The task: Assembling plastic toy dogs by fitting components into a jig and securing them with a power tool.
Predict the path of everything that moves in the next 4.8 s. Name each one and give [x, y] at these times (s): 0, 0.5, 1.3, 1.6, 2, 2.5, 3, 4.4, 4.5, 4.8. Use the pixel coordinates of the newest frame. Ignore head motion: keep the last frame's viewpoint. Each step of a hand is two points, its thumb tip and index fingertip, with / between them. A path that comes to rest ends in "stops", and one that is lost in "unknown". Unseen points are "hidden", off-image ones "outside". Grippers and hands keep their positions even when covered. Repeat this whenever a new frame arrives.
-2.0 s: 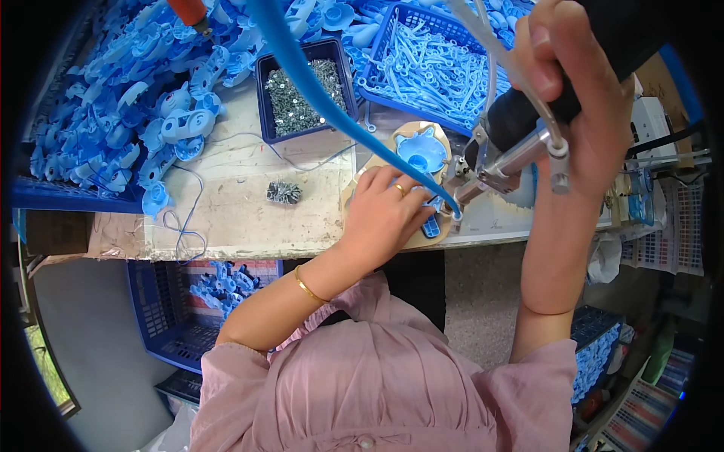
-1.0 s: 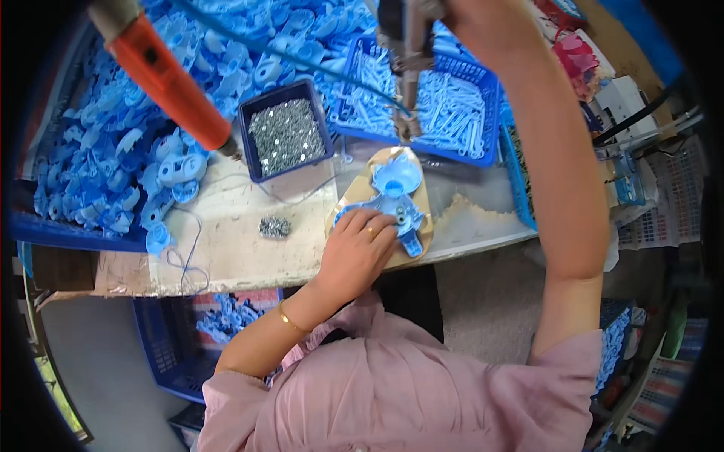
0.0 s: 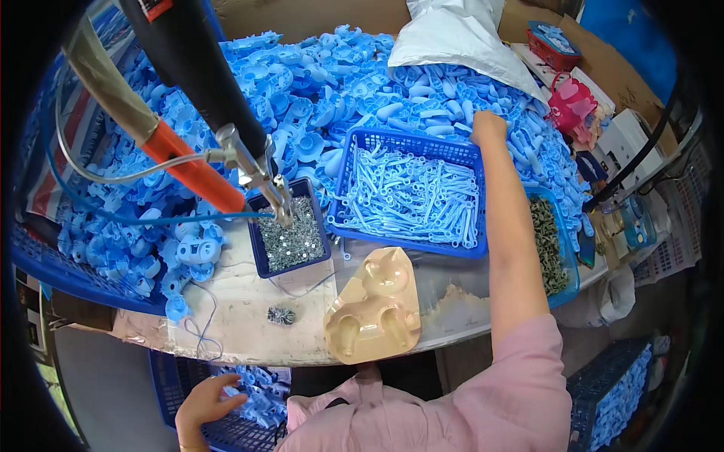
blue toy dog body shell: [198, 251] [198, 251] [198, 251] [198, 251] [191, 247] [177, 266] [360, 301] [377, 307] stops
blue toy dog leg: hidden [426, 279] [395, 326] [400, 336] stops
blue toy dog leg: hidden hidden [443, 146] [359, 321] [353, 333] [344, 338] [343, 341] [343, 341] [343, 341] hidden
left hand: [242, 398]/[232, 382] [399, 324]/[426, 295] [405, 354]/[404, 326] [378, 378]/[376, 361] [216, 264]/[211, 238] [206, 280]/[175, 255] [341, 349]/[306, 298] [352, 346]/[343, 305] [353, 345]/[344, 304] [356, 340]/[349, 303]
right hand: [477, 133]/[479, 125] [431, 290]/[426, 281] [455, 158]/[457, 148] [373, 344]/[367, 330] [357, 344]/[357, 336] [345, 342]/[339, 335] [376, 333]/[353, 320] [446, 220]/[439, 214] [448, 219]/[440, 213] [453, 194]/[453, 192]

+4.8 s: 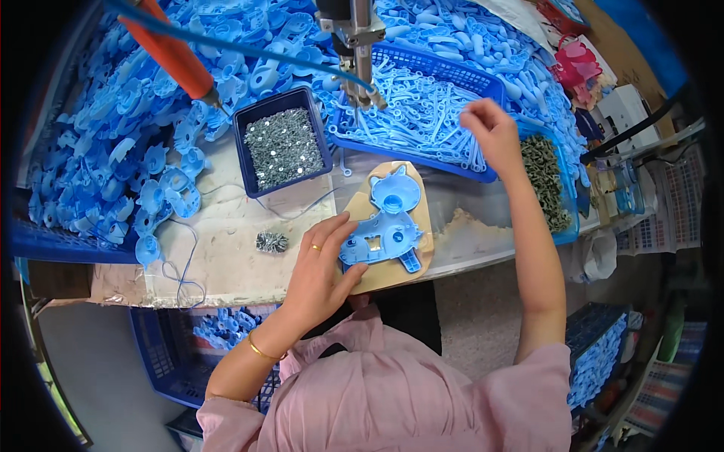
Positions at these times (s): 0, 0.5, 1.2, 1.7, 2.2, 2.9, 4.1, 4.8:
orange electric screwdriver: [170, 51] [170, 51] [170, 51] [170, 51] [170, 51] [170, 51] [170, 51] [211, 73]
blue toy dog body shell: [386, 225] [383, 220] [383, 220] [383, 220] [383, 220] [382, 229] [380, 236] [364, 235]
light blue plastic link rod: [462, 128] [405, 247] [394, 240] [394, 243] [394, 251] [377, 238] hidden [374, 237]
small olive-colored spring: hidden hidden [529, 176] [408, 229] [398, 237] [406, 233] hidden hidden
left hand: [361, 268]/[355, 223] [389, 262]/[399, 239] [392, 249]/[397, 251] [387, 249]/[389, 250] [391, 257]/[379, 254] [382, 254]/[378, 225] [370, 245]/[363, 239] [282, 169]/[272, 168]
right hand: [463, 118]/[463, 115] [445, 231]/[443, 225] [539, 165]/[535, 171] [413, 237]/[401, 223] [404, 234]/[398, 234] [408, 235]/[405, 221] [392, 221]/[390, 214] [193, 110]/[212, 70]

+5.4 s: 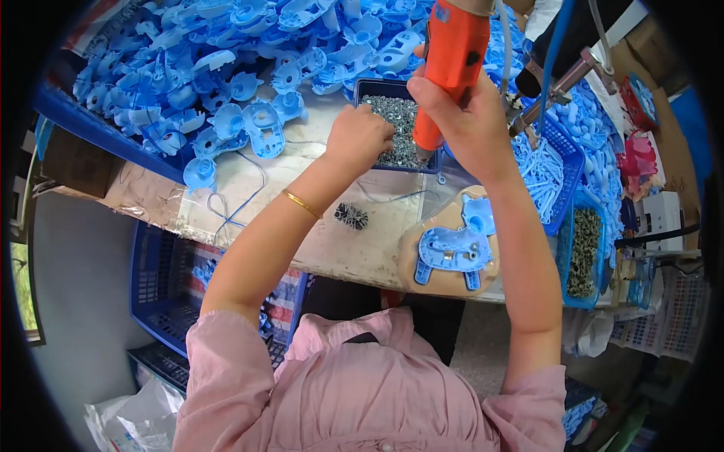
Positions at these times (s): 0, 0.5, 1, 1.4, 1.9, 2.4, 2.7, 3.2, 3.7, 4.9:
black auto-feed power screwdriver: [560, 51] [560, 51] [560, 51] [560, 51] [560, 51] [560, 51] [560, 51] [541, 66] [609, 193] [576, 45]
orange electric screwdriver: [450, 62] [482, 80] [520, 114] [520, 170] [514, 189] [500, 160] [438, 80] outside stops
blue toy dog body shell: [458, 242] [458, 242] [458, 242] [449, 250] [447, 252] [446, 247] [449, 249] [465, 243] [467, 235] [254, 308]
small silver screw: hidden [427, 184] [441, 208] hidden hidden hidden hidden hidden hidden hidden
left hand: [388, 148]/[380, 143] [423, 201]/[418, 190] [439, 222]/[434, 211] [436, 269]/[438, 213] [440, 266]/[439, 220] [445, 261]/[436, 212] [412, 243]/[397, 202] [434, 268]/[441, 237] [453, 274]/[461, 260] [236, 326]/[230, 310]
right hand: [408, 86]/[420, 57] [428, 106]/[428, 83] [474, 129]/[458, 106] [458, 191]/[460, 170] [455, 199]/[459, 199] [440, 188]/[447, 163] [454, 159]/[459, 92] outside [607, 182]/[603, 120] [600, 184]/[608, 169]

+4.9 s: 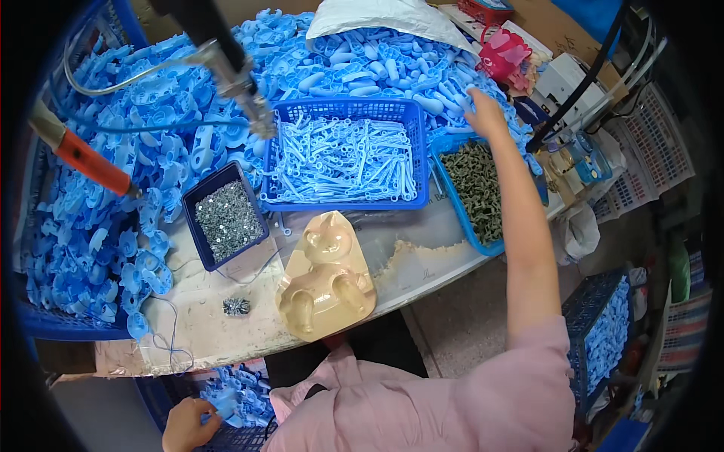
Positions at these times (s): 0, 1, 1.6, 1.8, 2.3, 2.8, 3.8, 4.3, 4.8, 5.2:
blue toy dog body shell: hidden hidden hidden hidden hidden hidden hidden [156, 203] [237, 338] [311, 268]
blue toy dog leg: hidden [370, 275] [318, 288] [311, 292] [327, 295] [314, 286] [294, 316] stops
blue toy dog leg: hidden hidden hidden hidden hidden [371, 52] [356, 296] [354, 291] [345, 302] [336, 313]
left hand: [219, 423]/[210, 413] [363, 312]/[370, 289] [314, 319]/[314, 298] [307, 320]/[307, 302] [318, 320]/[321, 302] [314, 319]/[312, 297] [296, 326]/[292, 309] [167, 214]/[159, 206] [243, 356]/[239, 329] [289, 323]/[260, 281]
right hand: [470, 110]/[470, 91] [436, 115]/[430, 113] [448, 96]/[439, 76] [440, 103]/[434, 86] [427, 119]/[425, 104] [372, 73]/[363, 62] [352, 283]/[345, 270] [337, 275]/[333, 270] [259, 329]/[237, 304] [340, 301]/[316, 289]

